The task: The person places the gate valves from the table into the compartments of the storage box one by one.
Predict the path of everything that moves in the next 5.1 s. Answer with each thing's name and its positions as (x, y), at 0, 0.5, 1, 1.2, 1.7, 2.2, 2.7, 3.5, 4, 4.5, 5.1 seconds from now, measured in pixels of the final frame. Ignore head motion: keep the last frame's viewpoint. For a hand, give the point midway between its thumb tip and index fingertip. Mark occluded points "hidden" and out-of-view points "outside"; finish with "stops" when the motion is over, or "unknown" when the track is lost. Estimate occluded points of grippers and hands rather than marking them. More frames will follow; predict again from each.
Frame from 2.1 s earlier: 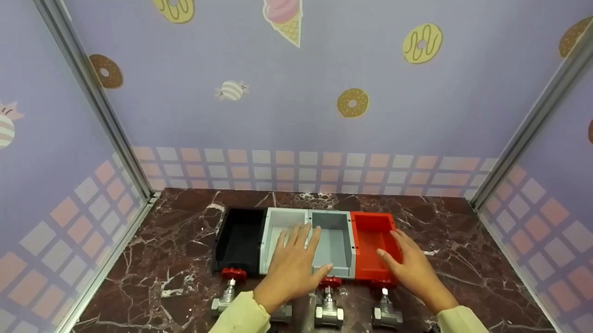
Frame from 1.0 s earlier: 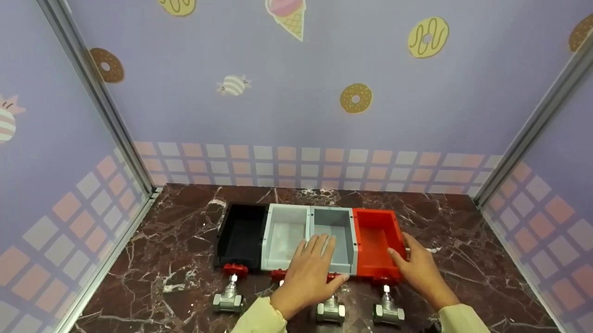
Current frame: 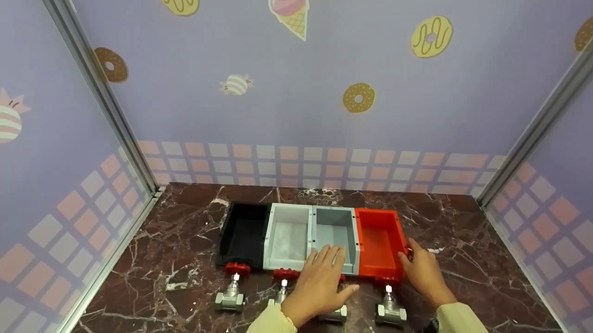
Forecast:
left hand: (349, 262) (354, 266) (361, 275) (364, 278) (370, 284) (376, 291) (379, 295) (382, 297) (381, 294) (381, 292) (381, 288)

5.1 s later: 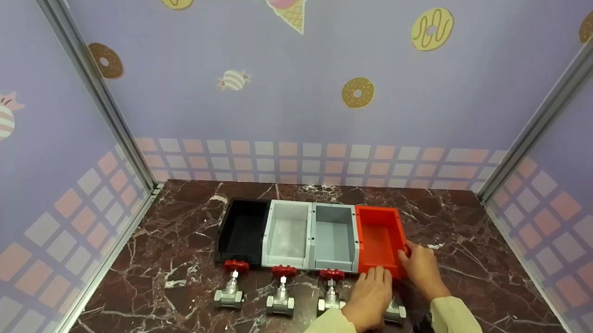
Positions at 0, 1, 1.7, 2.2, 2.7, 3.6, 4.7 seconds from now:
silver gate valve with red handwheel: (392, 303) (392, 304) (392, 305) (391, 304) (391, 302) (388, 288) (385, 270)
left hand: (380, 285) (380, 297) (381, 300) (381, 300) (381, 298) (380, 281) (377, 264)

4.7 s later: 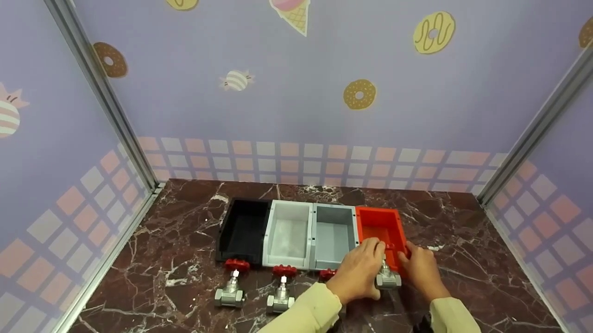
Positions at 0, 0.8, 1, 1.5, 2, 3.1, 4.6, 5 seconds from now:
silver gate valve with red handwheel: (385, 270) (385, 263) (385, 262) (385, 258) (385, 254) (383, 249) stops
left hand: (377, 265) (375, 258) (376, 257) (377, 254) (378, 251) (374, 244) stops

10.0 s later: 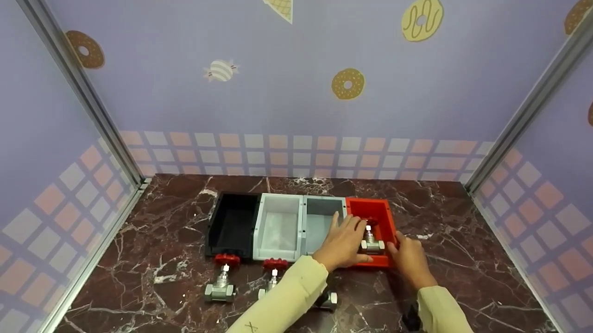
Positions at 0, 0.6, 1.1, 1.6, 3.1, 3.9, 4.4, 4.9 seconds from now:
left hand: (365, 236) (360, 242) (353, 251) (348, 257) (330, 284) (331, 289) stops

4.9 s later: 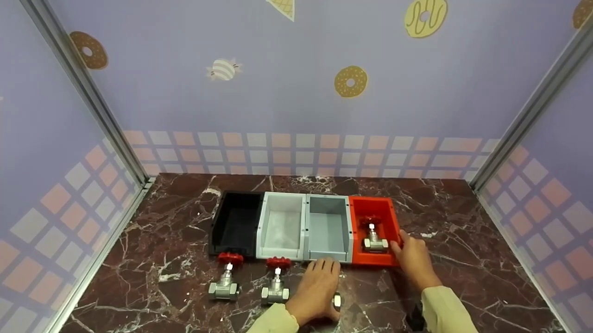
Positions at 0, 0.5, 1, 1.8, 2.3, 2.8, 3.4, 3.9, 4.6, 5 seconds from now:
silver gate valve with red handwheel: (327, 293) (326, 292) (326, 287) (325, 277) (325, 269) (325, 262) (323, 255) (323, 249) (323, 242) (324, 239)
left hand: (336, 290) (336, 288) (336, 285) (335, 274) (334, 266) (332, 260) (331, 254) (330, 248) (329, 240) (329, 237)

